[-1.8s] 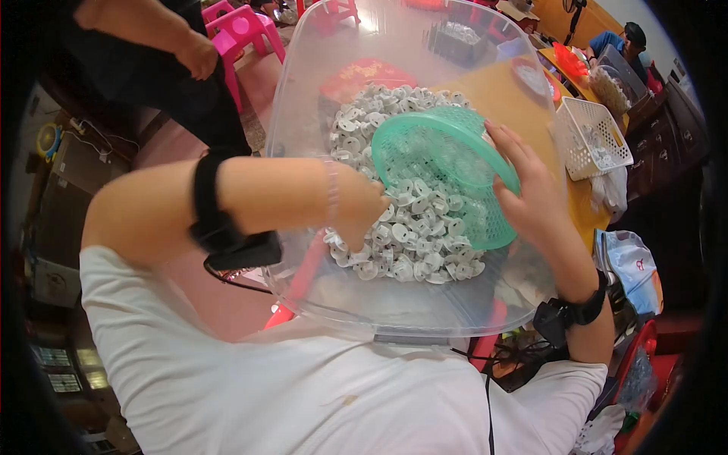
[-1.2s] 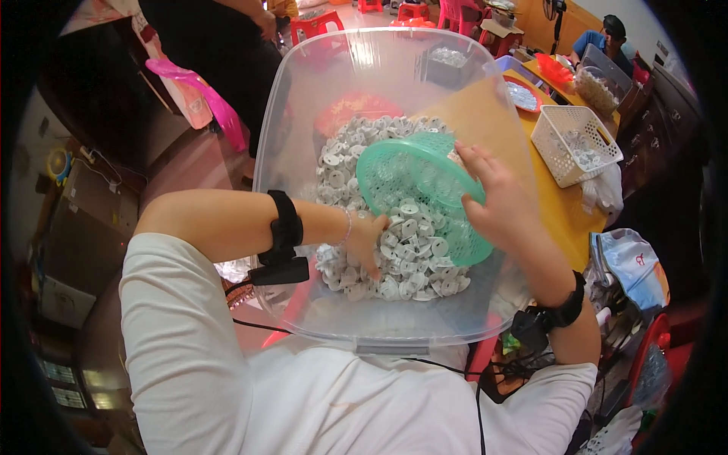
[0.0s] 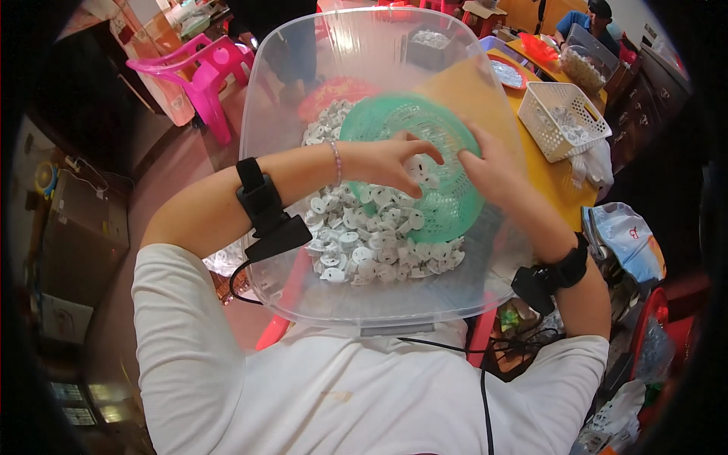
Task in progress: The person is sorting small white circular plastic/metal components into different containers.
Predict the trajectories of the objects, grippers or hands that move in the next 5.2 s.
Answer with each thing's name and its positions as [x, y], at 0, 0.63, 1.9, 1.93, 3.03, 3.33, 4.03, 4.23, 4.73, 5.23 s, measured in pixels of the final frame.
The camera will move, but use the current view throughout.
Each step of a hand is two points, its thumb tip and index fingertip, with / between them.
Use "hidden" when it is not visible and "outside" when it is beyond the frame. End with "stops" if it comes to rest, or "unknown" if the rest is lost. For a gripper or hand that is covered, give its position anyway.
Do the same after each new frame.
green plastic colander basket: [414, 166] [404, 157] [414, 130] [415, 132] [404, 124] [405, 112] [409, 124] [409, 129] [397, 174] [402, 175]
handful of white round components: hidden hidden hidden hidden hidden hidden [367, 255] [365, 249] [418, 155] hidden
left hand: [417, 193]/[430, 167] [350, 270]/[335, 257] [382, 275]/[392, 255] [381, 276]/[388, 257] [333, 275]/[363, 241] [352, 276]/[388, 239] [340, 275]/[368, 252] [339, 268]/[354, 249] [415, 184]/[436, 148] [348, 115]/[346, 96]
right hand: [460, 154]/[454, 115] [459, 130]/[470, 117] [480, 104]/[481, 92] [478, 107]/[480, 94] [465, 108]/[464, 110] [469, 105]/[461, 103] [470, 115]/[466, 115] [469, 116]/[467, 115] [450, 139]/[455, 132] [453, 141]/[462, 129]

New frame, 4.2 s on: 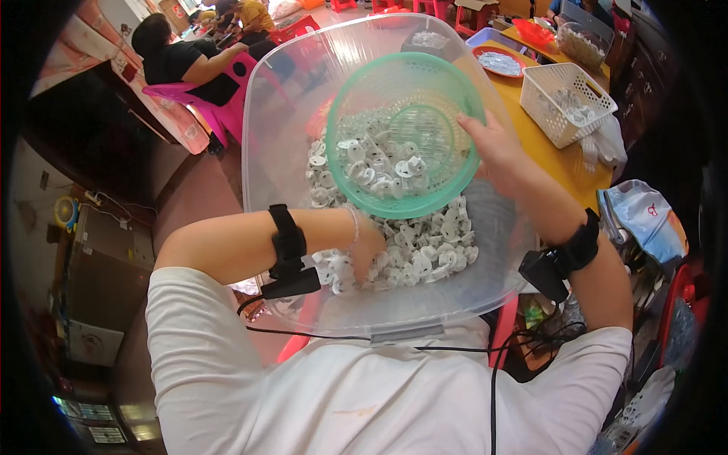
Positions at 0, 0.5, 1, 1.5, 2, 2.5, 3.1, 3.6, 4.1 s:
green plastic colander basket: [405, 135] [401, 180] [405, 181] [403, 181] [402, 200] [405, 201] [373, 145] [405, 127] [410, 143]
handful of white round components: [380, 257] [416, 159] hidden hidden hidden hidden hidden hidden hidden
left hand: [355, 278]/[370, 258] [416, 188]/[433, 150] [350, 129]/[347, 111] [356, 157]/[343, 141] [335, 188]/[341, 167] [346, 189]/[347, 170] [364, 211]/[357, 187] [369, 244]/[360, 218] [400, 271]/[406, 255]
right hand: [460, 113]/[462, 112] [446, 139]/[453, 131] [449, 141]/[459, 127] [439, 138]/[448, 123] [443, 148]/[446, 136] [459, 154]/[442, 130] [457, 121]/[443, 124] [460, 111]/[458, 115] [459, 130]/[462, 111]

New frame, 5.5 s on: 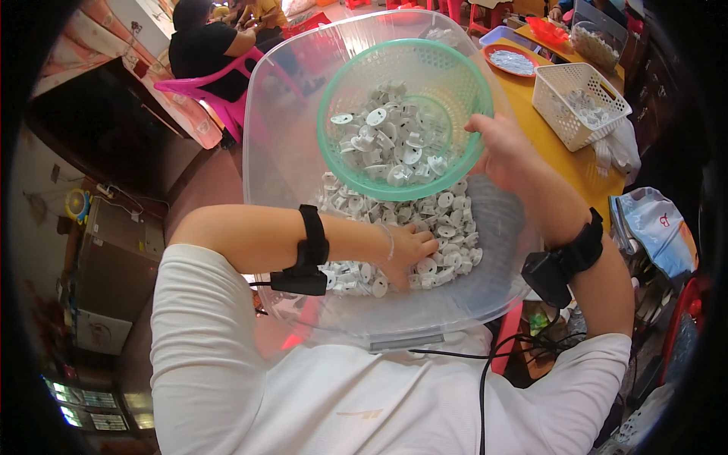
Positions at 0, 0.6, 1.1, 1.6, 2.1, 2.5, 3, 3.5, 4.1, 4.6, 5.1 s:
green plastic colander basket: [405, 119] [408, 132] [402, 157] [400, 115] [382, 106] [386, 109] [386, 107] [397, 118] [398, 124] [391, 115] [395, 114]
handful of white round components: [421, 262] [409, 274] [406, 133] hidden hidden hidden hidden hidden hidden hidden hidden
left hand: [398, 286]/[428, 250] [382, 286]/[398, 270] [417, 123]/[423, 108] [348, 253]/[338, 233] [356, 198]/[338, 185] [371, 213]/[349, 204] [379, 243]/[367, 228] [371, 246]/[368, 235] [388, 200]/[397, 192] [408, 275]/[467, 248] [438, 281]/[457, 259]
right hand: [467, 119]/[462, 116] [469, 133]/[463, 114] [462, 147]/[457, 129] [468, 122]/[464, 127] [452, 117]/[451, 116] [456, 115]/[454, 117] [454, 116]/[450, 119] [466, 120]/[461, 122] [465, 128]/[462, 132] [458, 114]/[458, 114] [462, 118]/[460, 114]

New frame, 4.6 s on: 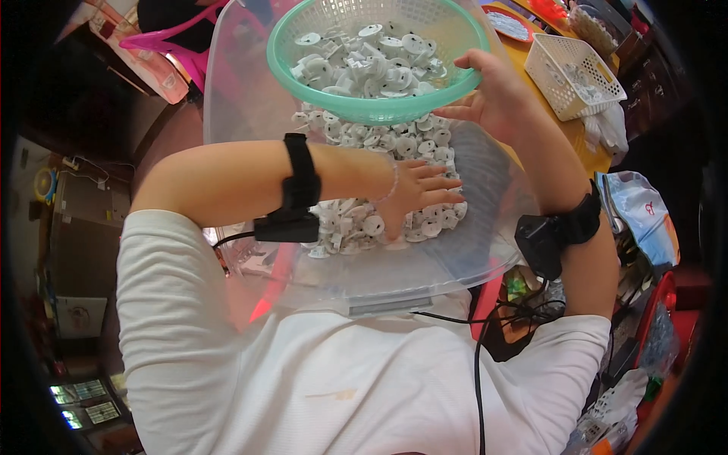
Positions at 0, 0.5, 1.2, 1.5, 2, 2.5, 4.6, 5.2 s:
green plastic colander basket: [379, 53] [384, 53] [374, 76] [381, 79] [385, 71] [360, 51] [382, 61] [372, 52]
handful of white round components: hidden [432, 225] [360, 223] [359, 39] hidden hidden hidden hidden
left hand: [387, 229]/[452, 202] [420, 236]/[438, 213] [340, 240]/[350, 232] [365, 70]/[375, 58] [381, 181]/[387, 178] [331, 241]/[343, 168] [317, 219]/[303, 176] [333, 231]/[311, 170]
right hand: [457, 59]/[452, 60] [460, 64]/[455, 61] [455, 70]/[447, 69] [459, 76]/[454, 74] [462, 75]/[454, 78] [436, 51]/[440, 55] [462, 68]/[456, 70] [450, 60]/[450, 65]

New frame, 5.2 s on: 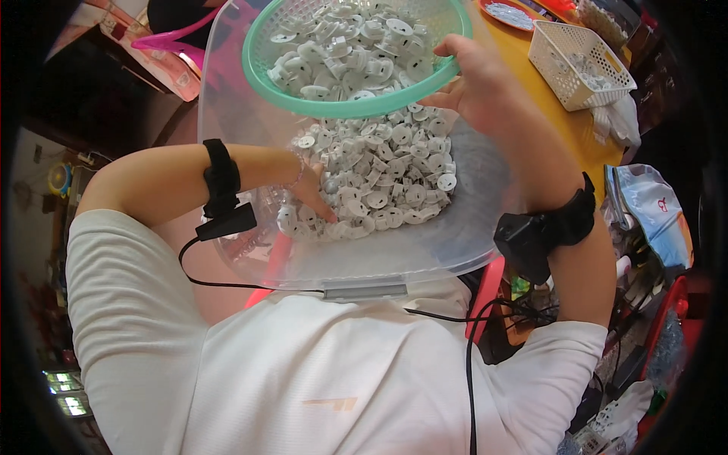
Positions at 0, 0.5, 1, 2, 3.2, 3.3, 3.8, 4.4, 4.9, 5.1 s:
green plastic colander basket: [357, 43] [367, 54] [372, 59] [377, 62] [368, 55] [368, 53] [371, 61] [371, 59] [346, 27] [349, 35]
handful of white round components: hidden [335, 230] [297, 180] hidden hidden hidden hidden hidden hidden hidden
handful of white round components: hidden hidden hidden hidden [300, 229] [295, 222] [337, 29] hidden hidden hidden
left hand: [330, 222]/[312, 163] [335, 254]/[343, 212] [289, 221]/[323, 181] [337, 115]/[355, 105] [312, 241]/[342, 232] [306, 242]/[329, 232] [323, 69]/[353, 44] [304, 206]/[320, 195] [379, 183]/[379, 119] [382, 195]/[387, 141]
right hand: [435, 46]/[440, 52] [444, 57]/[443, 61] [447, 61]/[443, 61] [443, 60]/[445, 67] [438, 51]/[438, 58] [438, 53]/[438, 57] [445, 59]/[441, 61] [442, 56]/[445, 57] [426, 29]/[422, 24] [427, 35]/[426, 24]

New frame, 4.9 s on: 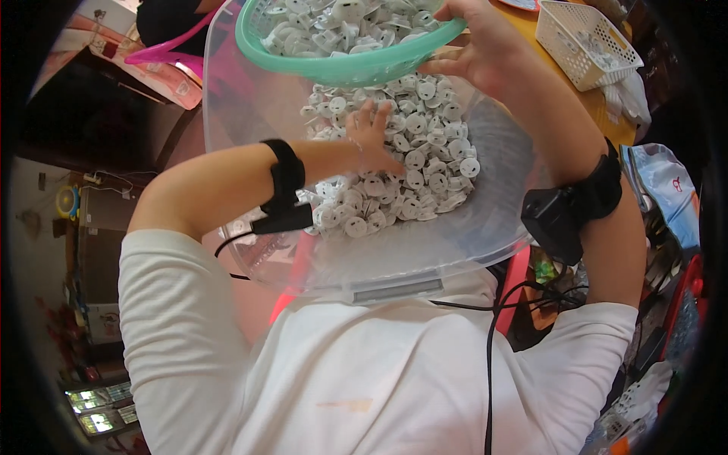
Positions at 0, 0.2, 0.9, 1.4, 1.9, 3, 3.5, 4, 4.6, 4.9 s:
green plastic colander basket: [353, 17] [357, 26] [366, 34] [372, 49] [371, 33] [367, 43] [368, 39] [377, 42] [386, 55] [386, 52]
handful of white round components: hidden [401, 157] [335, 164] [354, 31] hidden hidden hidden hidden hidden hidden
handful of white round components: hidden hidden hidden hidden hidden [381, 200] [394, 195] [276, 45] hidden hidden
left hand: [397, 175]/[391, 109] [401, 187]/[401, 131] [327, 197]/[353, 178] outside [344, 229]/[341, 193] [384, 232]/[374, 185] [386, 217]/[393, 183] [329, 42]/[339, 41] [382, 188]/[379, 175] [376, 221]/[427, 177]
right hand: [439, 14]/[431, 9] [440, 21]/[434, 9] [445, 33]/[445, 34] [453, 47]/[452, 50] [450, 35]/[451, 35] [446, 37]/[447, 36] [447, 38]/[449, 37] [454, 47]/[453, 42] [462, 62]/[458, 60] [459, 51]/[457, 55]

